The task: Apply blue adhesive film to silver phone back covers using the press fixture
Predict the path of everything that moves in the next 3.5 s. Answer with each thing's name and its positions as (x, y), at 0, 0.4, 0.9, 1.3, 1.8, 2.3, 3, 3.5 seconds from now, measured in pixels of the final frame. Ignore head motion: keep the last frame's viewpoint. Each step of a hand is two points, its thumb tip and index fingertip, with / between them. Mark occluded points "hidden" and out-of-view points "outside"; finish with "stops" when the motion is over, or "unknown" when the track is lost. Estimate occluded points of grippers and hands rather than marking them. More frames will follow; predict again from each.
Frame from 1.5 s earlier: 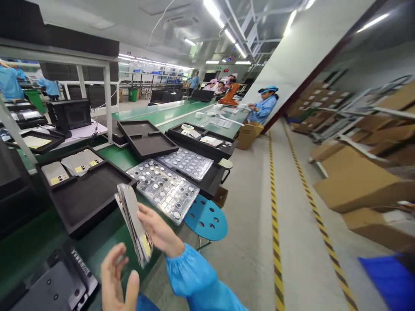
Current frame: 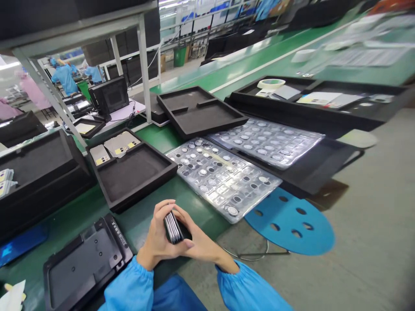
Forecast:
stack of phone back covers, silver with black inner sides: (175, 227) (174, 226) (175, 222) (177, 241) (178, 245) (173, 247) outside outside
left hand: (194, 250)/(171, 208) (196, 260)/(163, 200) (187, 238)/(161, 193) (185, 231)/(171, 200) (176, 222)/(170, 203) (157, 208)/(159, 199) (185, 291)/outside (166, 295)/(181, 280)
right hand: (172, 249)/(170, 206) (172, 252)/(165, 207) (171, 258)/(177, 202) (171, 270)/(183, 215) (174, 267)/(183, 218) (188, 273)/(190, 224) outside outside/(194, 310)

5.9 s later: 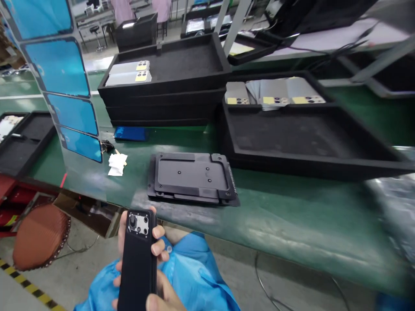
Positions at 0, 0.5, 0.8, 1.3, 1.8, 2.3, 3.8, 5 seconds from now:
stack of phone back covers, silver with black inner sides: (138, 262) (137, 251) (137, 243) (140, 240) (148, 242) (150, 242) (160, 239) (173, 228)
left hand: (126, 210)/(151, 211) (126, 206)/(149, 204) (130, 201)/(150, 200) (133, 199)/(153, 198) (137, 202)/(159, 203) (141, 203)/(162, 203) (150, 197)/(173, 205) (172, 231)/(178, 208)

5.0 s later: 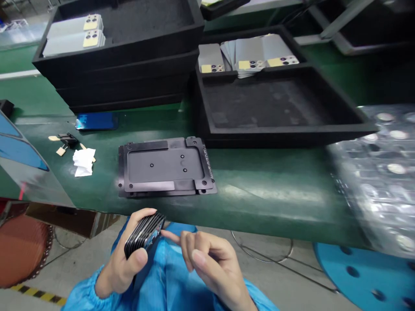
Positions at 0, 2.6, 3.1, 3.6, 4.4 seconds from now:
stack of phone back covers, silver with black inner sides: (144, 242) (122, 266) (122, 267) (138, 256) (132, 254)
left hand: (140, 251)/(151, 212) (121, 202)/(148, 210) (122, 204)/(148, 212) (114, 226)/(129, 199) (102, 209)/(124, 193)

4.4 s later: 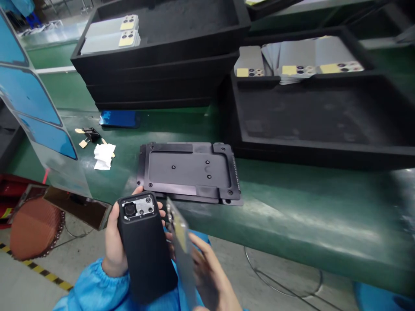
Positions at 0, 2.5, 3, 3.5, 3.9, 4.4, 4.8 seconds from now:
stack of phone back covers, silver with black inner sides: (147, 248) (132, 256) (133, 255) (132, 254) (132, 254) (138, 256) (146, 254)
left hand: (121, 200)/(142, 189) (129, 202)/(149, 234) (129, 201)/(151, 213) (128, 201)/(150, 213) (129, 200)/(152, 213) (127, 203)/(153, 205) (126, 209)/(147, 203)

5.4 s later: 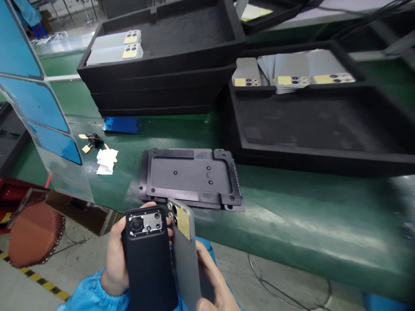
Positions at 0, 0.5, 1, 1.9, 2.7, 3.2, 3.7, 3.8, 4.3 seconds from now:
stack of phone back covers, silver with black inner sides: (150, 259) (152, 259) (151, 257) (152, 255) (143, 263) (139, 262) stops
small stack of silver phone back covers with yellow sticker: (185, 256) (180, 253) (184, 255) hidden (203, 266) (202, 266) (199, 265) stops
left hand: (129, 216)/(153, 206) (135, 225)/(149, 206) (131, 215)/(154, 205) (139, 227)/(148, 205) (133, 206)/(161, 215) (141, 206)/(159, 222) (140, 206)/(159, 221) (140, 206)/(160, 220) (143, 205)/(161, 220)
right hand: (200, 310)/(171, 238) (195, 298)/(168, 234) (196, 302)/(171, 235) (154, 288)/(163, 237) outside/(186, 251) (183, 277)/(158, 240) outside/(174, 256) outside/(173, 254) outside/(166, 250)

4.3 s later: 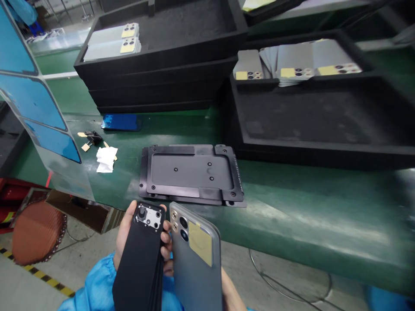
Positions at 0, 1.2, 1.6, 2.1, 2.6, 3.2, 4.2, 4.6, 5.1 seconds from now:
stack of phone back covers, silver with black inner sides: (141, 258) (142, 257) (142, 255) (141, 255) (141, 256) (150, 255) (135, 258) stops
small stack of silver phone back covers with yellow sticker: (196, 261) (198, 258) (198, 259) (195, 257) (193, 257) (188, 255) (211, 258) (210, 257) (320, 254)
left hand: (143, 202)/(161, 218) (142, 200)/(160, 220) (142, 201)/(161, 215) (136, 202)/(156, 221) (136, 202)/(158, 218) (131, 203)/(158, 208) (122, 196)/(147, 201) (129, 198)/(153, 206) (140, 202)/(161, 210)
right hand: outside/(166, 247) outside/(177, 246) outside/(173, 249) outside/(176, 249) outside/(172, 245) (205, 307)/(175, 235) outside/(181, 242) outside/(179, 243) (249, 239)/(293, 218)

